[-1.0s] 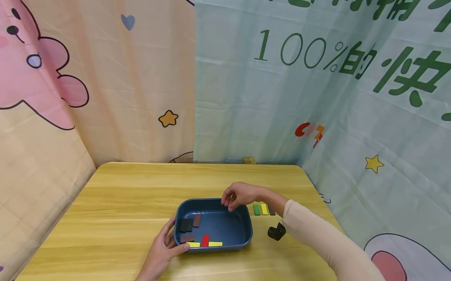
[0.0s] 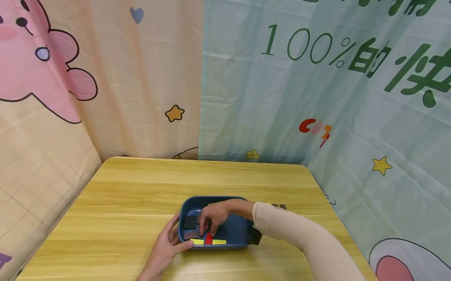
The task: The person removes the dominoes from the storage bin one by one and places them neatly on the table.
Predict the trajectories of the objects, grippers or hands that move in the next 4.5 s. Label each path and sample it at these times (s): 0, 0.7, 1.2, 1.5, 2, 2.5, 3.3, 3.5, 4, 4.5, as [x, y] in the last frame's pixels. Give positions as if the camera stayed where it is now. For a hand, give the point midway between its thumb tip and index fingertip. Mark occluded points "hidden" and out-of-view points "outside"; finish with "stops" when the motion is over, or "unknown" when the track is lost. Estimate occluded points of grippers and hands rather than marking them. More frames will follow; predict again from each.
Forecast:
red domino: [209, 239] [207, 238] [208, 223] [215, 213] [229, 207] [247, 205] [264, 221] stops
right hand: [204, 238] [207, 239] [209, 224] [216, 216] [232, 210] [249, 209] [264, 224] [265, 228] [266, 228] [264, 218]

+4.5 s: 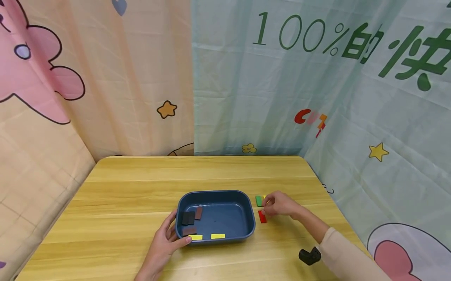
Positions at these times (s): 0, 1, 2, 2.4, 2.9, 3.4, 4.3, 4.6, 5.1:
yellow domino: [218, 236] [218, 236] [217, 234] [215, 230] [219, 218] [233, 206] [255, 201] [264, 203] [272, 216]
right hand: [262, 211] [228, 208] [213, 235] [213, 232] [214, 218] [228, 205] [252, 199] [260, 202] [269, 213]

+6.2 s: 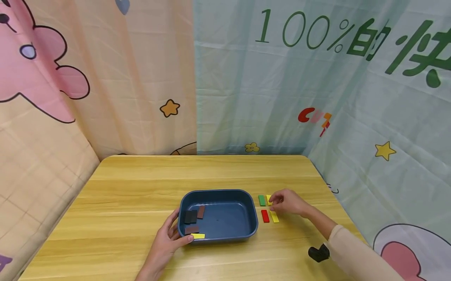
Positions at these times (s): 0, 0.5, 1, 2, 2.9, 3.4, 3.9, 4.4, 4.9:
brown domino: [201, 212] [201, 212] [201, 212] [201, 212] [202, 216] [203, 216] [205, 210] [207, 206] [213, 200]
right hand: [268, 208] [257, 202] [246, 201] [201, 211] [201, 221] [203, 222] [203, 214] [204, 209] [210, 203]

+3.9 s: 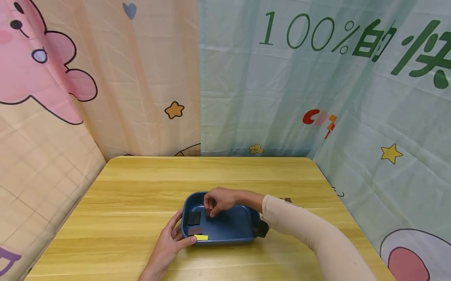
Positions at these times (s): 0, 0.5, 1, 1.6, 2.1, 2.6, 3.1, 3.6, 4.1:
brown domino: [209, 211] [210, 206] [217, 201] [241, 196] [254, 197] [269, 200] [282, 209] [286, 216] [286, 218]
right hand: [207, 215] [207, 210] [214, 204] [238, 199] [252, 200] [267, 203] [280, 211] [285, 216] [284, 218]

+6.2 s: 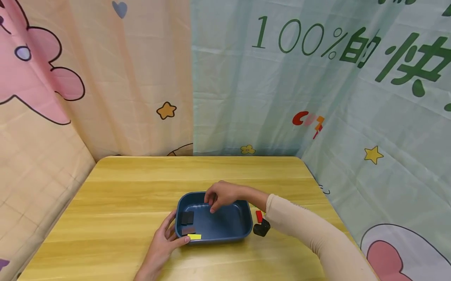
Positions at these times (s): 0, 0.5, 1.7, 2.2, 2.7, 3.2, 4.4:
yellow domino: [195, 237] [195, 237] [197, 232] [201, 217] [213, 208] [223, 205] [265, 203]
right hand: [206, 209] [193, 226] [195, 234] [199, 219] [211, 210] [221, 207] [263, 204]

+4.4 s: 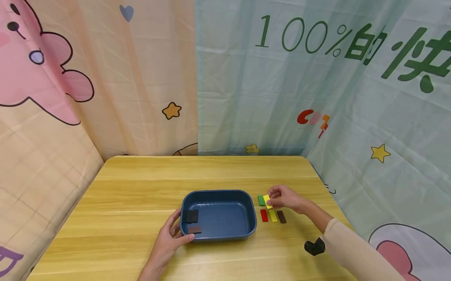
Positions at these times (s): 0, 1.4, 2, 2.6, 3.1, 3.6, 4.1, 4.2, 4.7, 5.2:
yellow domino: [268, 202] [291, 216] [291, 216] [291, 216] [291, 216] [291, 216] [291, 216] [291, 216] hidden hidden
right hand: [266, 202] [291, 218] [290, 214] [279, 204] [265, 200] [255, 198] [238, 199] [234, 199] [216, 202] [196, 212]

